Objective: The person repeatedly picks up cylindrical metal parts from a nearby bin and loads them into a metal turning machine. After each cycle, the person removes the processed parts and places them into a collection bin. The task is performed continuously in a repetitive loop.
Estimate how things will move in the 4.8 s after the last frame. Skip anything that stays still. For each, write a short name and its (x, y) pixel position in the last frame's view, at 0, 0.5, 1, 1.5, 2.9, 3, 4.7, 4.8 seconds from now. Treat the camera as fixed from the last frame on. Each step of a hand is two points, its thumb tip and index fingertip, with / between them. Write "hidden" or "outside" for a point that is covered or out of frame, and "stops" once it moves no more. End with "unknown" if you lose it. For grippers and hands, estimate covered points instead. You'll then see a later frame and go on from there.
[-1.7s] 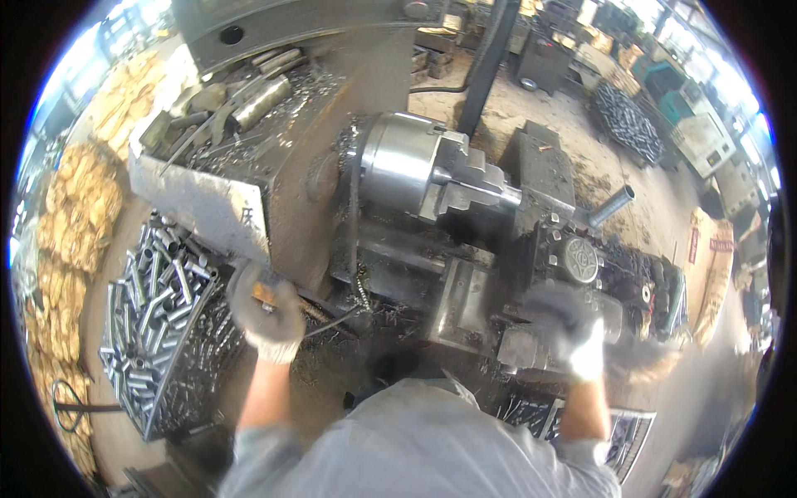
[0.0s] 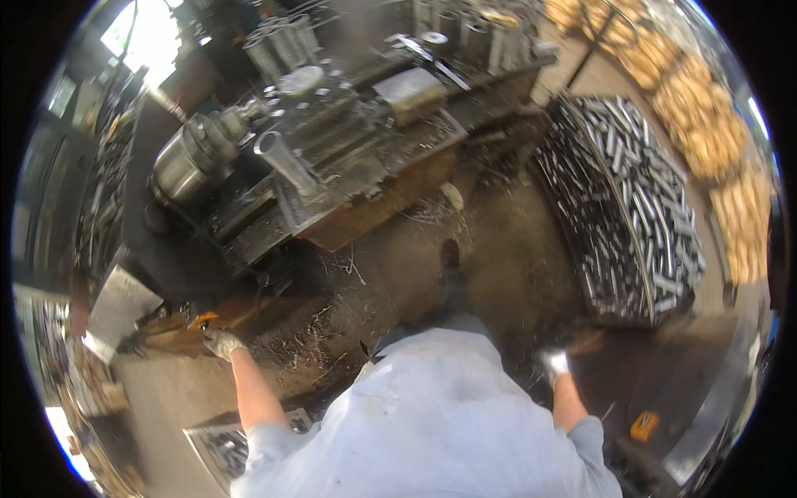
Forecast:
shiny metal tube: (290, 166) (290, 166) (290, 166) (290, 166) (290, 166) (290, 166) (242, 211) (244, 220)
shiny metal tube: (253, 113) (253, 113) (253, 113) (253, 113) (268, 100) (269, 97) (326, 142) (326, 142)
left hand: (203, 328)/(211, 332) (231, 327)/(240, 320) (208, 227)/(187, 238) (213, 228)/(196, 230) (207, 154)/(172, 150) (208, 152)/(174, 149) (207, 207)/(230, 188) (201, 224)/(230, 197)
right hand: (542, 349)/(539, 350) (546, 239)/(545, 234) (466, 152)/(462, 141) (265, 88)/(252, 68) (288, 102)/(275, 97) (291, 93)/(278, 85) (322, 229)/(319, 213) (318, 226)/(316, 211)

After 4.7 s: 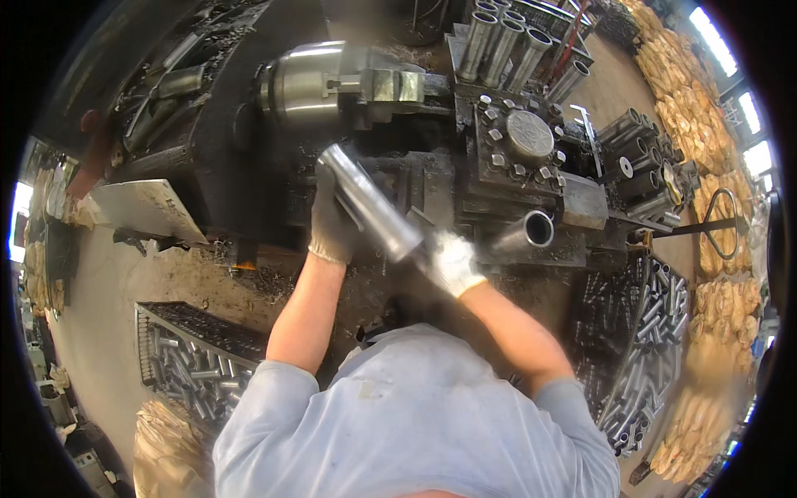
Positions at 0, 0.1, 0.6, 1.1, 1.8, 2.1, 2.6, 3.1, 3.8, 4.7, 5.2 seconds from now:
shiny metal tube: (369, 202) (362, 211) (421, 207) (447, 86) (424, 91) (433, 90) (436, 92) (436, 92) hidden hidden hidden
shiny metal tube: (522, 234) (522, 234) (522, 234) (522, 234) (522, 234) (522, 234) (522, 234) (522, 234) (381, 393) outside outside
split metal clamping sleeve: (421, 232) (417, 228) (434, 196) hidden hidden hidden hidden hidden hidden hidden hidden
left hand: (327, 163)/(363, 157) (305, 173)/(358, 168) (361, 169)/(387, 144) (338, 91)/(340, 49) (226, 291)/(239, 289) (226, 281)/(237, 288) (148, 127)/(129, 110) (272, 214)/(260, 196) (382, 443)/(382, 442) outside/(546, 494) outside/(522, 495)
right hand: (423, 260)/(430, 243) (419, 251)/(426, 236) (398, 239)/(414, 201) (487, 93)/(478, 77) (442, 116)/(442, 102) (442, 106)/(432, 87) (592, 185)/(592, 162) (554, 263)/(559, 236) (393, 369)/(391, 352) outside outside

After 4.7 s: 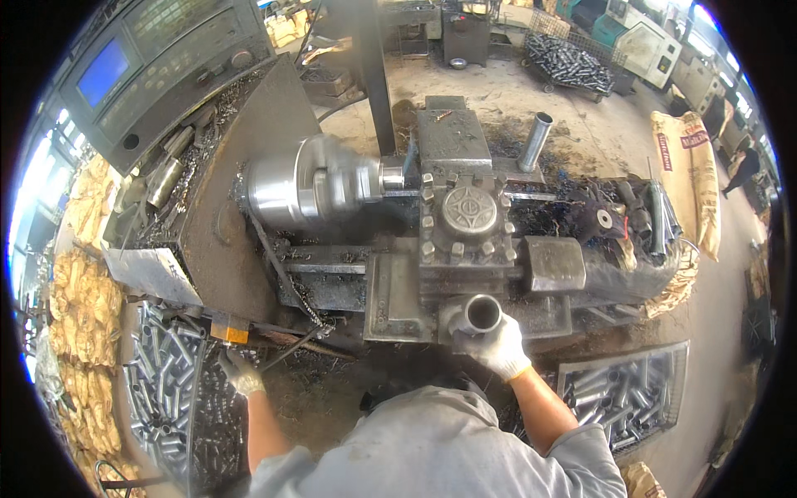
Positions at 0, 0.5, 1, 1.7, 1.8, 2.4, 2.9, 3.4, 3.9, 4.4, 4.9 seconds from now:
shiny metal tube: (389, 177) (389, 177) (389, 177) (389, 174) (392, 175) (334, 293) (439, 354) hidden hidden hidden hidden
shiny metal tube: (477, 320) (474, 311) (474, 311) (474, 311) (474, 311) (474, 311) (474, 311) (474, 311) (339, 330) (340, 270) (409, 180)
split metal clamping sleeve: hidden hidden hidden hidden hidden (362, 262) (353, 327) (386, 341) (370, 304) (350, 253) hidden
left hand: (228, 352)/(224, 351) (249, 367)/(254, 364) (288, 369)/(292, 370) (310, 204)/(281, 158) (306, 199)/(280, 156) (369, 283)/(377, 251) (347, 304)/(359, 315) (373, 314)/(398, 321) (346, 302)/(364, 305) (304, 281)/(325, 242) (295, 363)/(300, 360)
right hand: (455, 337)/(468, 308) (539, 202)/(530, 185) (455, 145)/(456, 141) (416, 194)/(415, 194) (418, 197)/(420, 190) (376, 301)/(389, 286) (454, 399)/(465, 384) (519, 346)/(538, 319) (411, 324)/(430, 294) (344, 300)/(358, 247) (447, 193)/(438, 172)

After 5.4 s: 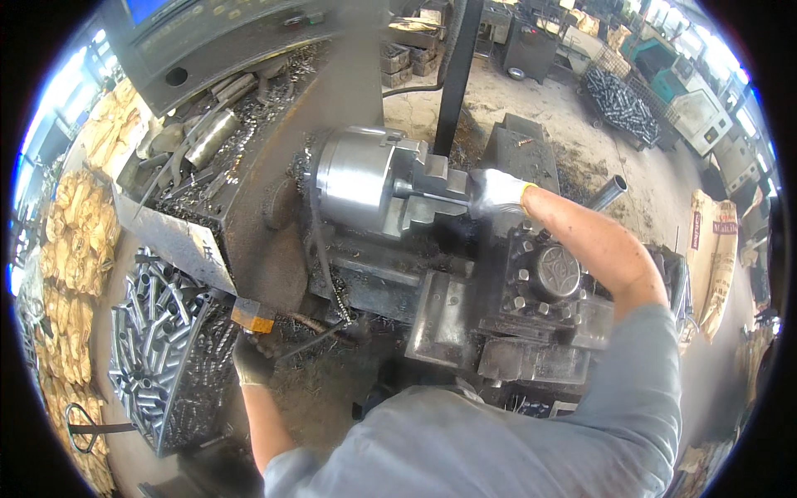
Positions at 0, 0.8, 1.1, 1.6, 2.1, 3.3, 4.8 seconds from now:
shiny metal tube: (456, 190) (474, 207) (474, 207) hidden hidden hidden hidden
left hand: (240, 333)/(250, 329) (315, 67)/(286, 24) (362, 138)/(342, 103) outside outside (194, 419)/(203, 415) outside
right hand: (479, 214)/(473, 193) (486, 362)/(483, 343) (454, 379)/(450, 361) (336, 437)/(331, 430) (298, 486)/(295, 477) (166, 341)/(168, 341) outside

